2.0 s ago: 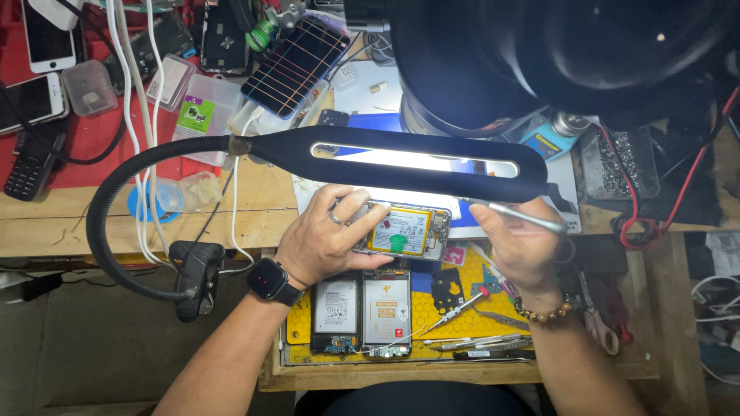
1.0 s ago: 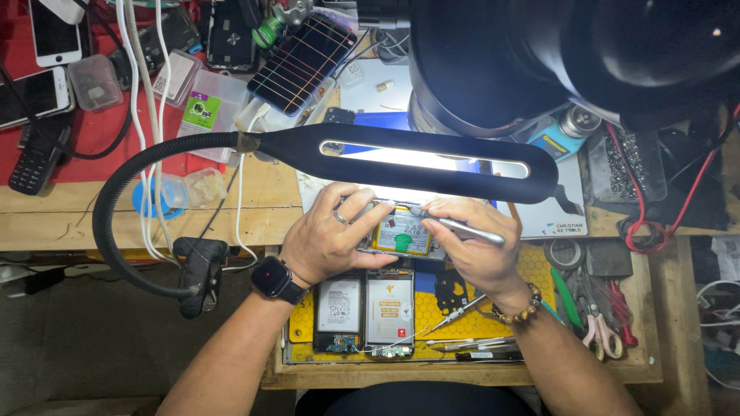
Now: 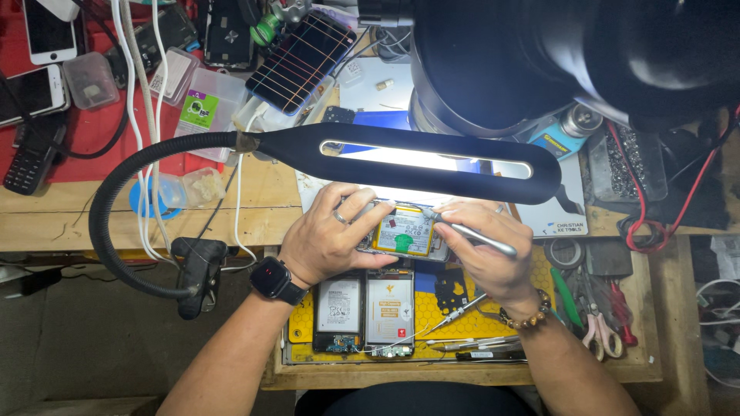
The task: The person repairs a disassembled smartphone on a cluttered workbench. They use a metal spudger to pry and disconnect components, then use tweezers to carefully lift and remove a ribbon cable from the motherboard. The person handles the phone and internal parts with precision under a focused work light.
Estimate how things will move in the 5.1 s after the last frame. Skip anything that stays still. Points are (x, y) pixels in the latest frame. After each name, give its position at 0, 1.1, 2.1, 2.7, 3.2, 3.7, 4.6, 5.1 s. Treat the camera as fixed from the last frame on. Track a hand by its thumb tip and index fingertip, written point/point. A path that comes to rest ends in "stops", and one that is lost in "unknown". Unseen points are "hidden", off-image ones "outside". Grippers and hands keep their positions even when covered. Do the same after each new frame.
silver metal pry tool: (476, 236) (506, 229) (453, 342) (461, 334) stops
right hand: (438, 228)/(446, 214) (467, 221)/(473, 210) (464, 353)/(471, 339) (403, 214)/(401, 191) (404, 207)/(401, 204) stops

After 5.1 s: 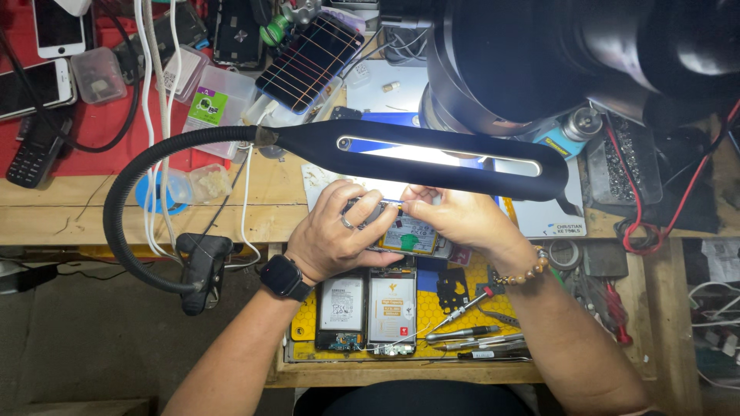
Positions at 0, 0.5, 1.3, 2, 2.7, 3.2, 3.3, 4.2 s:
right hand: (405, 206)/(404, 200) (405, 202)/(403, 197) (406, 202)/(404, 202) (407, 204)/(405, 201) (412, 203)/(406, 197) (415, 203)/(409, 198) (416, 203)/(410, 198) (423, 205)/(405, 199)

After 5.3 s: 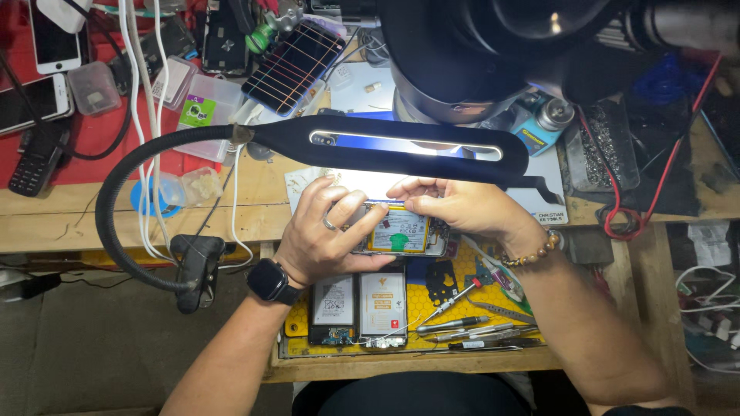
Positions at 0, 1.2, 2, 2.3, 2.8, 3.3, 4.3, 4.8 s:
opened smartphone with yellow-edged battery and green tab: (398, 230) (392, 236) (359, 287) (356, 287) (354, 288) (351, 287) (352, 283) (363, 274)
left hand: (391, 254)/(381, 208) (381, 273)/(326, 199) (362, 271)/(345, 250) (365, 275)/(336, 249) (367, 278)/(328, 245) (366, 280)/(321, 242) (371, 275)/(327, 237) (385, 271)/(381, 255)
right hand: (407, 203)/(390, 198) (421, 223)/(408, 221) (392, 281)/(386, 275) (386, 285)/(383, 279) (383, 285)/(379, 278) (381, 286)/(376, 276) (384, 282)/(381, 273) (399, 266)/(392, 260)

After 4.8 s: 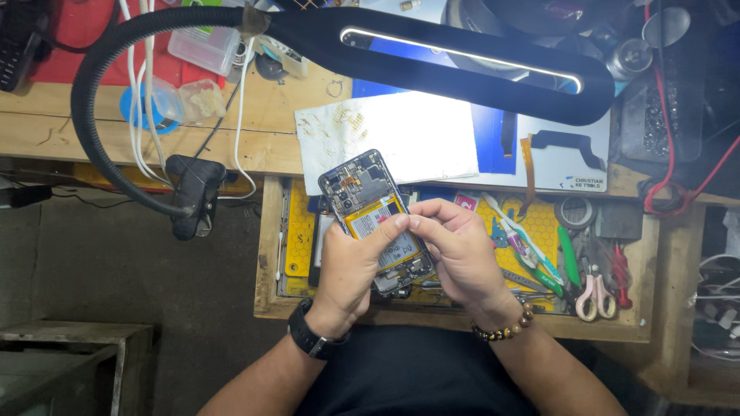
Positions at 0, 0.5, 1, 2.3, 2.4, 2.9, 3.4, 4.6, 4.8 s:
opened smartphone with yellow-edged battery and green tab: (376, 222) (377, 217) (378, 216) (374, 218) (374, 221) (386, 279) (401, 287) stops
left hand: (402, 220)/(399, 203) (401, 210)/(398, 196) (400, 208)/(398, 196) (395, 210)/(392, 197) (396, 214)/(394, 199) (338, 234)/(380, 245) (401, 264)/(395, 267) (402, 249)/(397, 263) (402, 249)/(395, 264)
right hand: (415, 218)/(408, 212) (418, 222)/(410, 221) (420, 235)/(415, 231) (425, 237)/(414, 230) (425, 236)/(415, 228) (426, 249)/(416, 250) (418, 245)/(411, 242) (423, 235)/(417, 230) (423, 237)/(417, 232)

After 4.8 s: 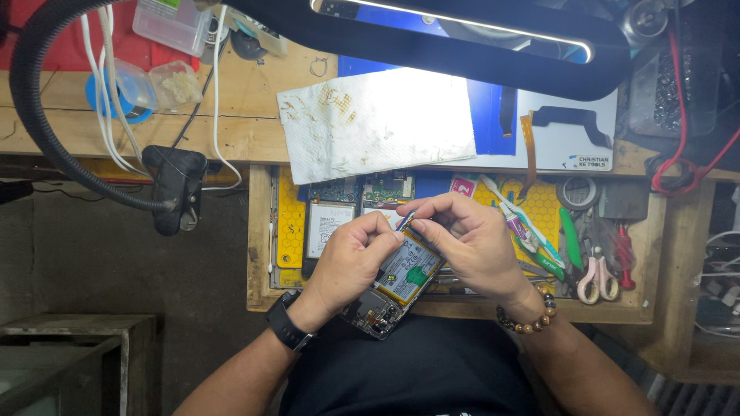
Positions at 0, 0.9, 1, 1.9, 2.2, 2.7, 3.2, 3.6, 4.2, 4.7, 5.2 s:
right hand: (421, 223)/(414, 218) (417, 223)/(415, 221) (416, 223)/(414, 220) (414, 219)/(410, 216) (415, 221)/(414, 217) (429, 232)/(420, 219) (432, 229)/(427, 213) (432, 227)/(430, 219) stops

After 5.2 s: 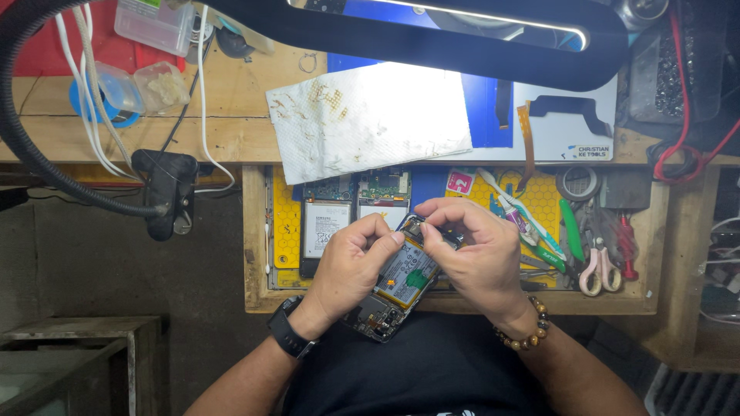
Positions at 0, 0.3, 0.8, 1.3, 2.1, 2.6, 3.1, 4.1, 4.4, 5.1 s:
left hand: (402, 235)/(392, 253) (400, 237)/(392, 253) (399, 235)/(389, 252) (399, 232)/(396, 250) (401, 225)/(403, 241) (404, 227)/(402, 242) (407, 226)/(403, 245) stops

